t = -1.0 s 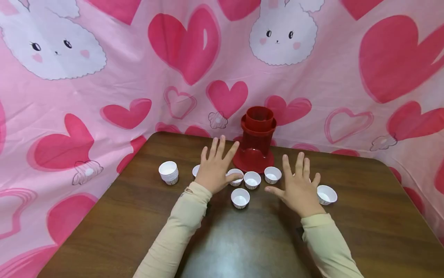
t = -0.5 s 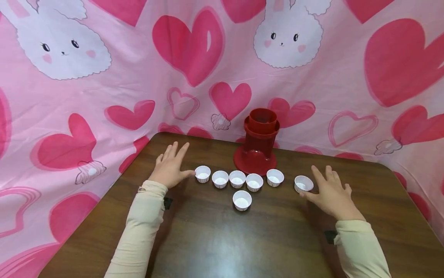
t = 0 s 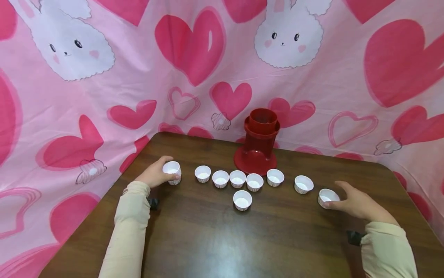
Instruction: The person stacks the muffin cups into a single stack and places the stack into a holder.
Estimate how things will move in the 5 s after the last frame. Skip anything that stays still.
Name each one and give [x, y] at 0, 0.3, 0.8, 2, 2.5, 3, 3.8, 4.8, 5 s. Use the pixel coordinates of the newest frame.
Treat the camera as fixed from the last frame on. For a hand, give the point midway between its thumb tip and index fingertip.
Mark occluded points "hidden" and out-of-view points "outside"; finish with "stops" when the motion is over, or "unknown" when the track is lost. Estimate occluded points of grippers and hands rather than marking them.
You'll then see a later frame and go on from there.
stack of white muffin cups: [172, 173] [174, 173] [176, 172] [180, 171] stops
white muffin cup: [328, 199] [328, 200] [328, 199] [308, 183] [282, 174] [254, 166] [226, 154] [188, 160] [186, 163]
right hand: [334, 195] [336, 199] [330, 198] [308, 182] [281, 173] [253, 166] [224, 153] [185, 159] [183, 162]

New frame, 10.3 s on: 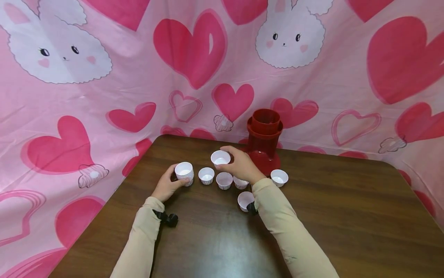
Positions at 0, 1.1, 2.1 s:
white muffin cup: [221, 160] [185, 163] [184, 168]
right hand: [218, 158] [182, 162] [210, 158]

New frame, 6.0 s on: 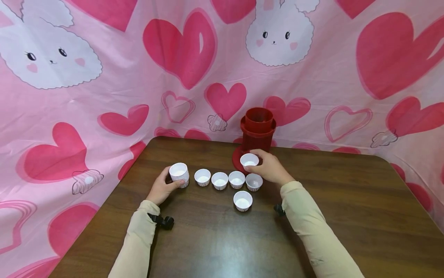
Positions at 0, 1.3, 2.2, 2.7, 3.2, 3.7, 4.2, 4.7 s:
white muffin cup: [250, 162] [205, 162] [187, 165] [176, 166] [177, 170] stops
right hand: [248, 161] [202, 160] [183, 163] [172, 165] [177, 167] [203, 165] [244, 168] [251, 179]

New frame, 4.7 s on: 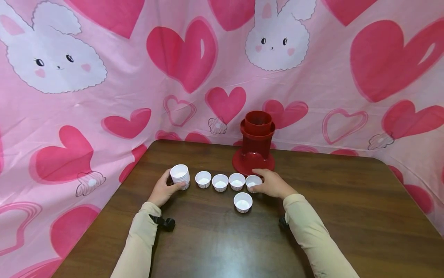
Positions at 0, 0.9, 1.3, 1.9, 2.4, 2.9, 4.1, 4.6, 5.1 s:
white muffin cup: [254, 183] [259, 179] [254, 172] [241, 166] [229, 161] [212, 157] [176, 166] [175, 173] [177, 172]
right hand: [251, 180] [255, 178] [250, 171] [238, 165] [226, 160] [209, 155] [175, 165] [176, 173] [193, 167]

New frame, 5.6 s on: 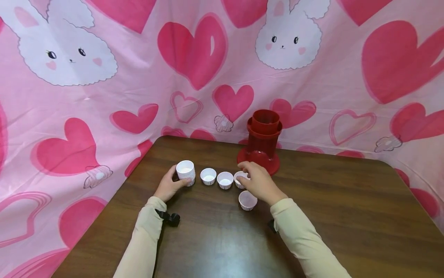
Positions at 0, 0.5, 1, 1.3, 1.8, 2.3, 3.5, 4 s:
white muffin cup: [248, 201] [248, 201] [249, 200] [248, 198] [245, 190] [236, 181] [199, 162] [188, 162]
right hand: [237, 174] [247, 196] [246, 203] [245, 199] [241, 190] [233, 180] [197, 160] [185, 160]

